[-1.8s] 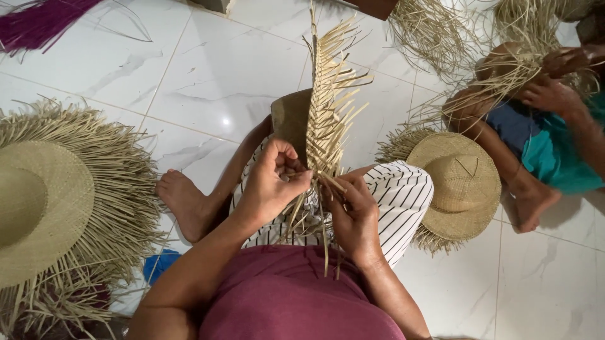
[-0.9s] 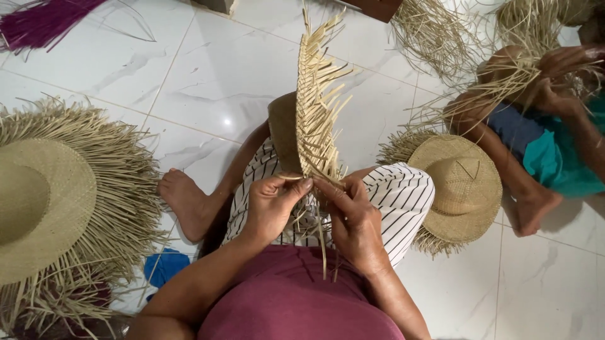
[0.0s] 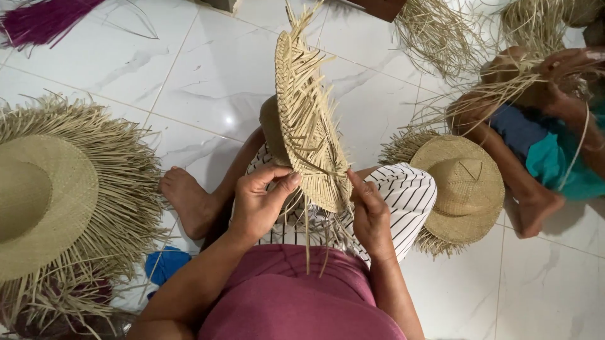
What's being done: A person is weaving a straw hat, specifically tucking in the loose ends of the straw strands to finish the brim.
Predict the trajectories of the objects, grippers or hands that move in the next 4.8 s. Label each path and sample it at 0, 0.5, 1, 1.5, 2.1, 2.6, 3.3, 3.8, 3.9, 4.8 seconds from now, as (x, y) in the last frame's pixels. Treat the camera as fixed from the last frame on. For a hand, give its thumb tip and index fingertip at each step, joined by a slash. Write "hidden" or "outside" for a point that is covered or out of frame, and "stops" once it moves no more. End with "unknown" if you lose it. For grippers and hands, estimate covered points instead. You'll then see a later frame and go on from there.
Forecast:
unfinished straw hat with loose strands on the brim: (301, 125) (307, 123) (304, 123) (303, 123) (301, 123) (303, 124) (298, 127) (303, 129) (309, 123) (316, 125)
left hand: (305, 177)/(302, 176) (312, 191)/(306, 180) (306, 187)/(302, 177) (308, 185)/(302, 179) (308, 186)/(303, 183) (309, 186)/(304, 184) (299, 191)/(311, 184) (303, 194)/(316, 181) (304, 209)/(316, 174) (322, 234)/(330, 238)
right hand: (360, 195)/(352, 173) (335, 200)/(321, 193) (333, 199)/(320, 190) (332, 200)/(318, 191) (325, 203)/(314, 192) (334, 204)/(317, 194) (331, 206)/(321, 200) (322, 198)/(319, 193) (329, 192)/(327, 189) (330, 191)/(330, 190)

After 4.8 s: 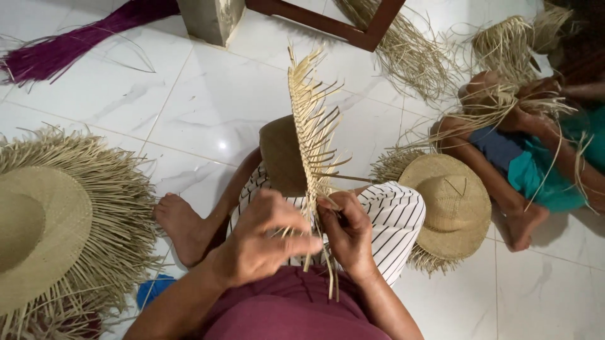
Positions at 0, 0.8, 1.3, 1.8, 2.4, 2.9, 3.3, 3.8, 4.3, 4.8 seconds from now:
unfinished straw hat with loose strands on the brim: (302, 144) (301, 131) (298, 132) (302, 132) (311, 136) (303, 131) (296, 134) (293, 140) stops
left hand: (311, 247)/(319, 252) (300, 197)/(312, 197) (303, 238)/(311, 238) (296, 201)/(308, 199) (292, 315)/(288, 308) (295, 200)/(307, 202) (302, 217)/(309, 220) (297, 207)/(304, 207) (294, 206)/(299, 208) (303, 216)/(298, 217)
right hand: (319, 206)/(319, 205) (316, 204)/(317, 202) (313, 207)/(314, 205) (314, 206)/(315, 201) (313, 201)/(314, 205) (309, 204)/(310, 201) (307, 204)/(308, 201) (306, 209)/(308, 199) (302, 213)/(304, 201) (309, 212)/(308, 200)

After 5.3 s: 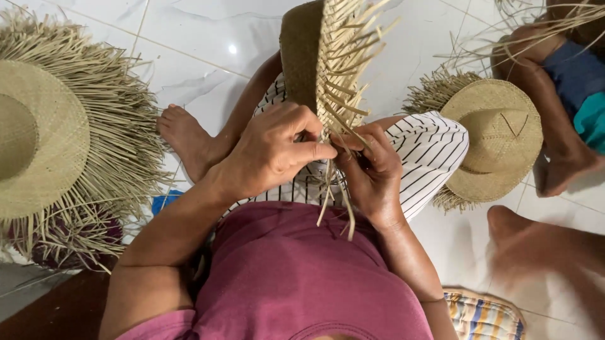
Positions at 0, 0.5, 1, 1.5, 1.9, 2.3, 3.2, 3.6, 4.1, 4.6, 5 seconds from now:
left hand: (324, 146)/(333, 151) (332, 202)/(338, 209) (309, 147)/(327, 147) (301, 269)/(305, 282) (323, 151)/(332, 154) (319, 151)/(335, 155) (302, 125)/(320, 131) (307, 126)/(321, 126) (312, 184)/(315, 185) (318, 136)/(314, 132) (318, 134)/(317, 130)

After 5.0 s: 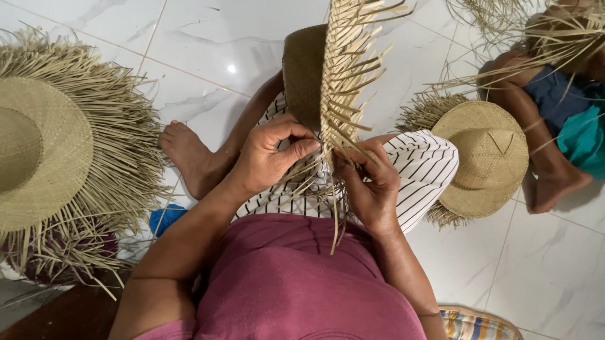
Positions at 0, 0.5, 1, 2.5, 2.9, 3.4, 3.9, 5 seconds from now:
unfinished straw hat with loose strands on the brim: (328, 74) (327, 75) (325, 73) (311, 78) (312, 78) (322, 82) (352, 129) (370, 128)
left hand: (317, 145)/(315, 142) (316, 145)/(311, 141) (315, 146)/(302, 132) (296, 142)/(292, 153) (295, 142)/(293, 155) (288, 134)/(282, 139) (294, 142)/(295, 143) (321, 168)/(319, 158)
right hand: (334, 157)/(332, 151) (334, 158)/(332, 152) (334, 161)/(330, 146) (360, 178)/(344, 158) (367, 172)/(359, 152) (340, 141)/(335, 146) (395, 217)/(388, 207) (342, 191)/(333, 180)

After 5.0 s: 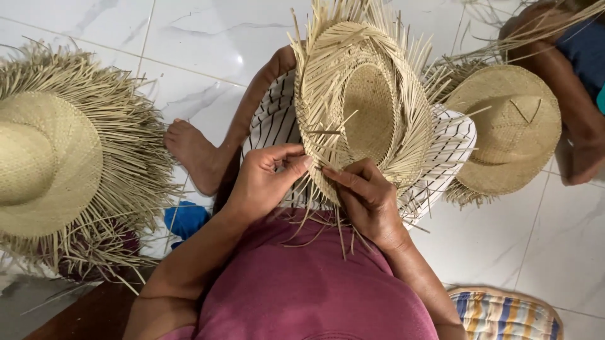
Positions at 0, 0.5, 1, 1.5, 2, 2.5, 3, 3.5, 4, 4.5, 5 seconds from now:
left hand: (311, 162)/(310, 151) (312, 163)/(309, 158) (300, 169)/(311, 153) (303, 167)/(315, 151) (305, 169)/(317, 148) (305, 169)/(316, 149) (278, 174)/(295, 152) (300, 160)/(308, 158) (299, 165)/(295, 163) (310, 152)/(307, 149) (312, 152)/(302, 140)
right hand: (339, 183)/(327, 172) (335, 180)/(327, 174) (334, 178)/(327, 170) (333, 176)/(326, 164) (338, 175)/(326, 166) (331, 173)/(324, 166) (333, 169)/(325, 159) stops

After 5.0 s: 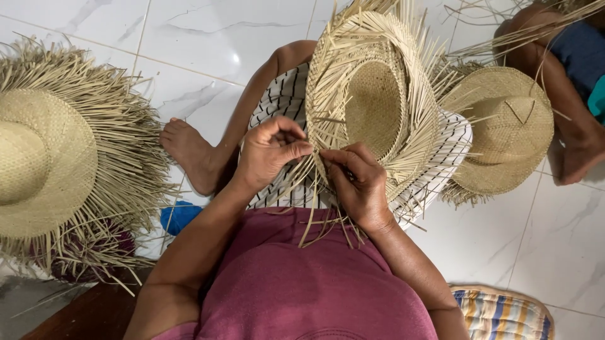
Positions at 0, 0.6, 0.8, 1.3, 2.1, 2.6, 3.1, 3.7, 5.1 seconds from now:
unfinished straw hat with loose strands on the brim: (372, 108) (377, 107) (378, 105) (385, 75) (380, 77) (385, 81) (386, 82) stops
left hand: (312, 147)/(303, 136) (313, 160)/(307, 182) (306, 129)/(303, 150) (303, 126)/(302, 114) (301, 105)/(298, 112) (305, 104)/(300, 109) (294, 94)/(297, 111) (307, 111)/(304, 107) (305, 112)/(302, 109)
right hand: (330, 163)/(325, 154) (337, 156)/(328, 146) (332, 149)/(326, 140) (318, 127)/(312, 118) (323, 137)/(313, 121) (346, 155)/(336, 136) (348, 158)/(337, 139) (335, 145)/(325, 134) (320, 134)/(312, 123)

